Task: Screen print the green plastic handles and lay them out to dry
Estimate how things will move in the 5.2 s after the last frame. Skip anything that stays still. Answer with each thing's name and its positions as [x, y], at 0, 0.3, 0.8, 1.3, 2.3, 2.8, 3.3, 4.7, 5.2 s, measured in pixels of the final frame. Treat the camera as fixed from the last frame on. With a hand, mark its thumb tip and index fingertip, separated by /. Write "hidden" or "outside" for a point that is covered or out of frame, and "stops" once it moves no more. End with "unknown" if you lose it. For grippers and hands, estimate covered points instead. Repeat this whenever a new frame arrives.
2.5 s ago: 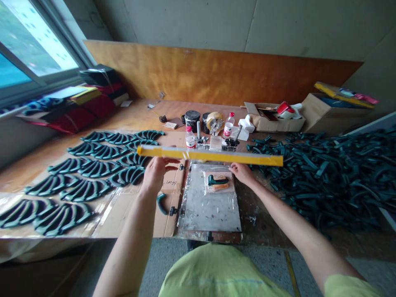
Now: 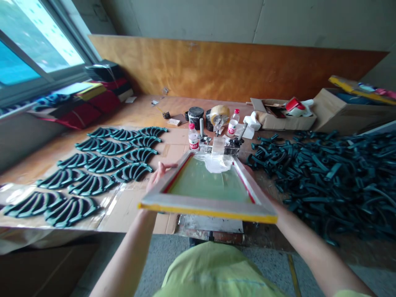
screen printing frame: [209, 183] [209, 196] [209, 196] [208, 197] [209, 190] [219, 143] stops
small wooden squeegee: [218, 146] [217, 157] [217, 168] [219, 177] [218, 142] stops
green plastic handle: hidden hidden hidden hidden hidden [215, 178] [133, 218] hidden hidden
left hand: [165, 163]/[175, 168] [184, 191]/[179, 183] [183, 191]/[182, 185] [183, 191]/[182, 186] [165, 172]/[177, 174] [183, 164]/[189, 167] [140, 212]/[149, 221] unknown
right hand: [230, 171]/[228, 166] [218, 162]/[216, 153] [219, 171]/[220, 168] [224, 179]/[219, 181] [231, 147]/[231, 141] [222, 182]/[223, 182] [212, 198]/[208, 196] [235, 140]/[234, 140] [234, 138]/[232, 138]

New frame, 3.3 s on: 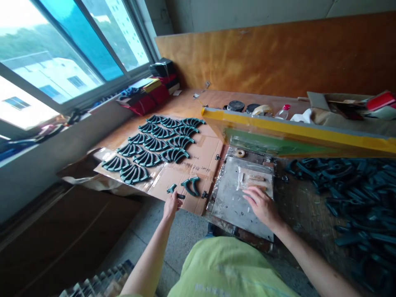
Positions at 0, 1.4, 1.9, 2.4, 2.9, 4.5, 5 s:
red-capped solvent bottle: [230, 130] [230, 130] [230, 130] [230, 130] [230, 130] hidden [283, 213]
white tissue: hidden [271, 137] [267, 137] [267, 138] [285, 141] [325, 214] [322, 225]
green plastic handle: [175, 192] hidden hidden hidden [229, 203] [234, 206] [234, 206]
right hand: [245, 195]/[240, 192] [277, 141]/[275, 140] [275, 139]/[272, 138] [272, 140]/[271, 141] [285, 140]/[287, 137] [337, 212]/[325, 209] [337, 222]/[312, 214]

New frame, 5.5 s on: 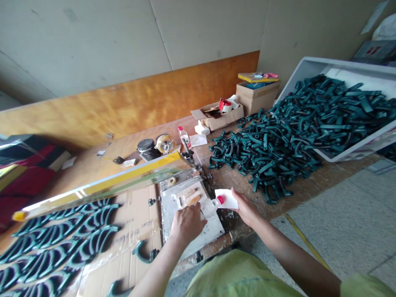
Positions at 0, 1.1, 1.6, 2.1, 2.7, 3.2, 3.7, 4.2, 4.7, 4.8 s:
red-capped solvent bottle: [209, 208] [119, 202] [131, 181] [141, 162] stops
white tissue: [226, 199] [217, 206] [226, 221] [221, 209] [207, 195] [190, 196] [187, 197] [200, 189] [189, 195] [187, 194]
green plastic handle: [185, 236] [185, 236] [185, 236] [185, 236] [179, 218] [190, 207] [191, 211] [195, 206] [192, 205] [190, 205]
left hand: [204, 219]/[199, 209] [125, 197]/[123, 196] unknown
right hand: [232, 187]/[225, 194] [217, 201]/[219, 199] [225, 217]/[232, 214] [220, 204]/[224, 203] [209, 194]/[212, 197] [192, 205]/[192, 208] [188, 205]/[193, 208] [198, 193]/[204, 198] [189, 199]/[197, 204] [188, 198]/[196, 202]

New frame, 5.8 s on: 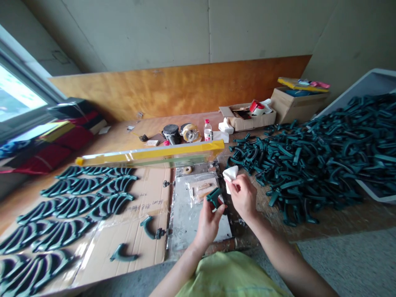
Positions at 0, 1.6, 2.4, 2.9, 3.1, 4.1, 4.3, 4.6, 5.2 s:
screen printing frame: [162, 155] [162, 155] [162, 155] [162, 155] [162, 155] [181, 183] [187, 198] [192, 210] [194, 210]
small wooden squeegee: [192, 156] [192, 156] [192, 156] [192, 156] [192, 156] [192, 156] [192, 156] [194, 169] [200, 190]
green plastic handle: [215, 199] [210, 217] [240, 206] stops
green plastic handle: hidden hidden hidden [274, 173] [224, 186] hidden hidden hidden hidden
left hand: [224, 205]/[220, 200] [217, 207]/[212, 209] [199, 219]/[194, 215] [171, 229]/[168, 224] [162, 219]/[161, 214] [123, 184]/[142, 182] unknown
right hand: [225, 183]/[228, 191] [229, 174]/[227, 176] [247, 197]/[244, 196] [271, 174]/[268, 172] [227, 187]/[226, 183] [209, 196]/[205, 191] [210, 168]/[206, 159] [195, 173]/[193, 168] [204, 190]/[200, 194]

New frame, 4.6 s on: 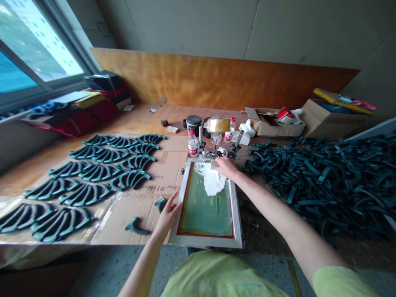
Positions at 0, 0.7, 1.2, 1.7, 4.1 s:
screen printing frame: [207, 203] [207, 202] [207, 202] [213, 168] [220, 147]
small wooden squeegee: [215, 164] [219, 185] [219, 183] [218, 154] [218, 154]
green plastic handle: hidden hidden hidden [220, 186] [116, 241]
left hand: [182, 202]/[178, 192] [182, 203]/[180, 197] [181, 202]/[180, 197] [162, 161]/[175, 163] [130, 227]/[127, 236]
right hand: [216, 168]/[215, 163] [224, 187]/[220, 190] [219, 185]/[215, 186] [238, 159]/[237, 157] [284, 180]/[283, 172]

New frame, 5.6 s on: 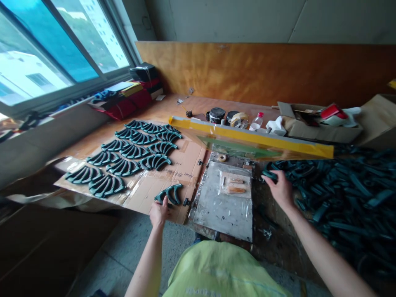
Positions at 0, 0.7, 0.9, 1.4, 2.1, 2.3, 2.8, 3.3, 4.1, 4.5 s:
screen printing frame: [241, 140] [241, 140] [241, 140] [218, 196] [219, 196] [219, 197] [219, 196] [233, 140] stops
small wooden squeegee: [237, 150] [237, 150] [237, 150] [237, 150] [232, 183] [232, 174] [233, 156] hidden hidden hidden
green plastic handle: [270, 176] [235, 182] [228, 181] hidden hidden hidden hidden [233, 183] [157, 204] hidden
green plastic handle: hidden hidden hidden hidden hidden hidden hidden hidden [320, 200] [240, 183]
left hand: [167, 196]/[163, 203] [174, 181]/[173, 183] [180, 148]/[183, 147] [190, 181]/[194, 179] [195, 190]/[195, 187] [195, 190]/[195, 187] [188, 179]/[193, 177] [197, 152]/[203, 155] [163, 203]/[165, 211] [174, 177]/[175, 184]
right hand: [263, 176]/[267, 172] [219, 190]/[223, 176] [219, 187]/[222, 174] [258, 166]/[259, 157] [240, 184]/[234, 186] [237, 179]/[233, 181] [239, 156]/[238, 144] [236, 187]/[235, 183] [318, 204]/[311, 200] [243, 187]/[240, 184]

